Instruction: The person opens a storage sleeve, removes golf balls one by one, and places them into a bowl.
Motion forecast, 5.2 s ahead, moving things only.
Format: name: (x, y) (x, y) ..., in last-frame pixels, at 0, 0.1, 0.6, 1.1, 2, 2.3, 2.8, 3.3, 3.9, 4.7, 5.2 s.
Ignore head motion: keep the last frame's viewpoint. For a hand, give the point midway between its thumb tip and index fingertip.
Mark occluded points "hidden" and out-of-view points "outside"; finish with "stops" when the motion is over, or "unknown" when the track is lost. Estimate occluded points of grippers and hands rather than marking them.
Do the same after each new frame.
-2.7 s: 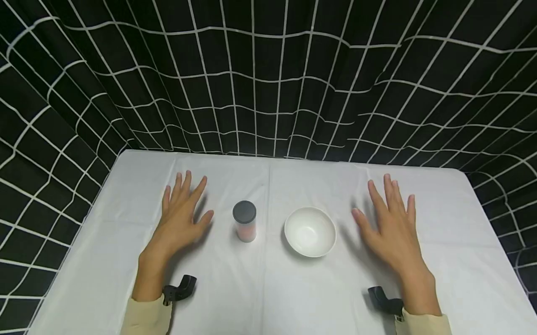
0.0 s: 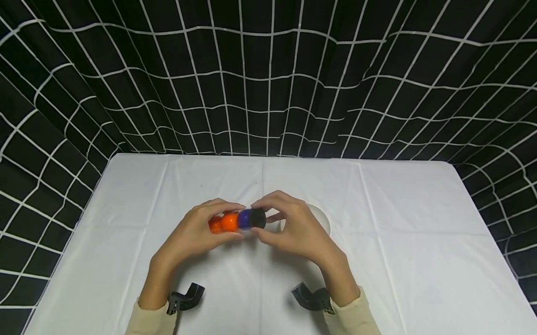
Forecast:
clear plastic storage sleeve: (234, 221) (235, 221) (236, 222) (234, 224) (229, 222) (228, 224) (230, 226) (228, 226) (226, 221) (217, 215) (217, 215)
dark round sleeve cap: (258, 218) (259, 218) (260, 217) (259, 222) (254, 220) (255, 224) (257, 224) (256, 222) (266, 213) (244, 227) (242, 231)
blue golf ball: (245, 219) (246, 219) (247, 219) (247, 222) (241, 220) (241, 222) (243, 225) (242, 224) (240, 219) (228, 211) (229, 210)
orange golf ball: (230, 222) (231, 222) (231, 223) (230, 225) (224, 223) (224, 224) (225, 226) (224, 226) (222, 223) (212, 218) (212, 217)
orange golf ball: (216, 225) (217, 224) (216, 226) (214, 227) (208, 225) (207, 226) (209, 228) (208, 228) (205, 226) (197, 223) (197, 223)
left hand: (259, 218) (258, 218) (254, 220) (252, 220) (246, 218) (246, 219) (247, 221) (246, 221) (246, 219) (236, 213) (237, 213)
right hand: (266, 215) (266, 216) (268, 216) (269, 220) (262, 218) (263, 221) (266, 220) (265, 220) (276, 212) (256, 223) (254, 226)

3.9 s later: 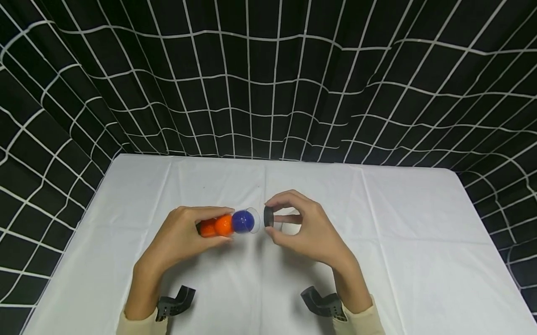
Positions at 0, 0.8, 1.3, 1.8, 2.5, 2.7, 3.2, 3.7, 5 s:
clear plastic storage sleeve: (228, 223) (219, 217) (219, 218) (219, 218) (220, 219) (221, 218) (222, 217) (226, 216) (226, 212)
dark round sleeve cap: (268, 217) (246, 230) (244, 234) (248, 238) stops
blue golf ball: (243, 221) (230, 213) (230, 213) (230, 212) (232, 214) (234, 213) (239, 214) (242, 215) (254, 214)
orange golf ball: (224, 225) (214, 220) (214, 220) (214, 220) (215, 220) (216, 220) (217, 217) (221, 217) (228, 212)
orange golf ball: (207, 228) (199, 224) (199, 225) (199, 226) (199, 226) (201, 227) (199, 222) (202, 220) (206, 211)
left hand: (248, 222) (238, 216) (239, 216) (239, 215) (239, 216) (240, 216) (243, 213) (246, 213) (239, 209)
right hand: (278, 216) (258, 226) (256, 229) (262, 232) (260, 231) (260, 224) (278, 207) (272, 211) (269, 208)

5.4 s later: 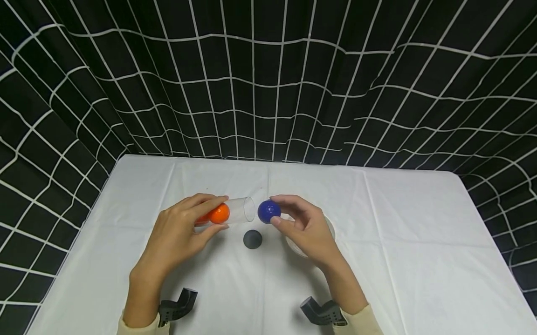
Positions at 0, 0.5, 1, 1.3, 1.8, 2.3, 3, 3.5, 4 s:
blue golf ball: (269, 211) (300, 208) (313, 216) (312, 218) (311, 224) (309, 228) (308, 237) stops
right hand: (283, 207) (309, 206) (321, 213) (319, 215) (316, 220) (313, 223) (311, 211) (297, 214) (286, 211)

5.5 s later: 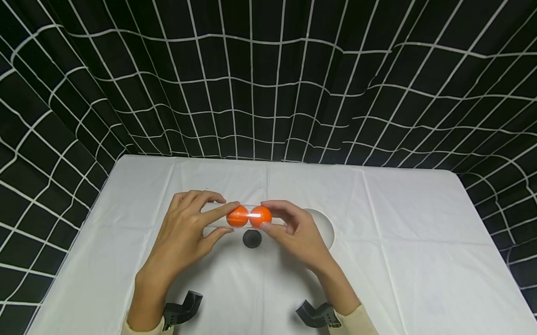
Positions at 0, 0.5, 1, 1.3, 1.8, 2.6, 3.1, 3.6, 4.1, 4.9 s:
orange golf ball: (261, 217) (263, 216) (277, 210) (289, 210) (300, 212) (301, 218) (300, 221) (299, 222) (295, 234) (295, 234)
orange golf ball: (237, 216) (237, 215) (210, 219) (210, 220) (211, 220) (211, 220) (211, 220) (210, 220) (210, 220) (210, 209)
right hand: (273, 212) (275, 210) (289, 206) (299, 206) (308, 209) (307, 215) (306, 218) (304, 217) (308, 211) (290, 214)

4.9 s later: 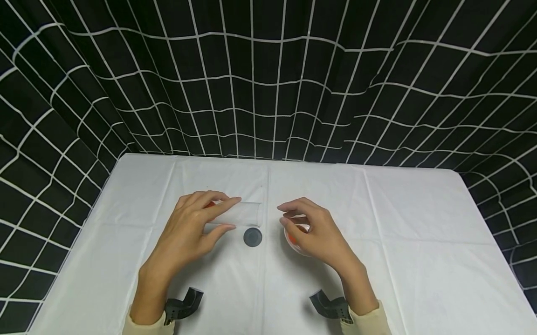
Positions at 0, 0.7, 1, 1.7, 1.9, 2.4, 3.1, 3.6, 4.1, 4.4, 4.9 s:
orange golf ball: (211, 207) (210, 207) (209, 206) (214, 206) (226, 208) (259, 213) (276, 207) (294, 204) (302, 206) (305, 208) (309, 212)
right hand: (291, 213) (281, 210) (276, 210) (273, 210) (272, 210) (273, 209) (287, 205) (304, 202) (308, 203) (311, 204) (314, 209)

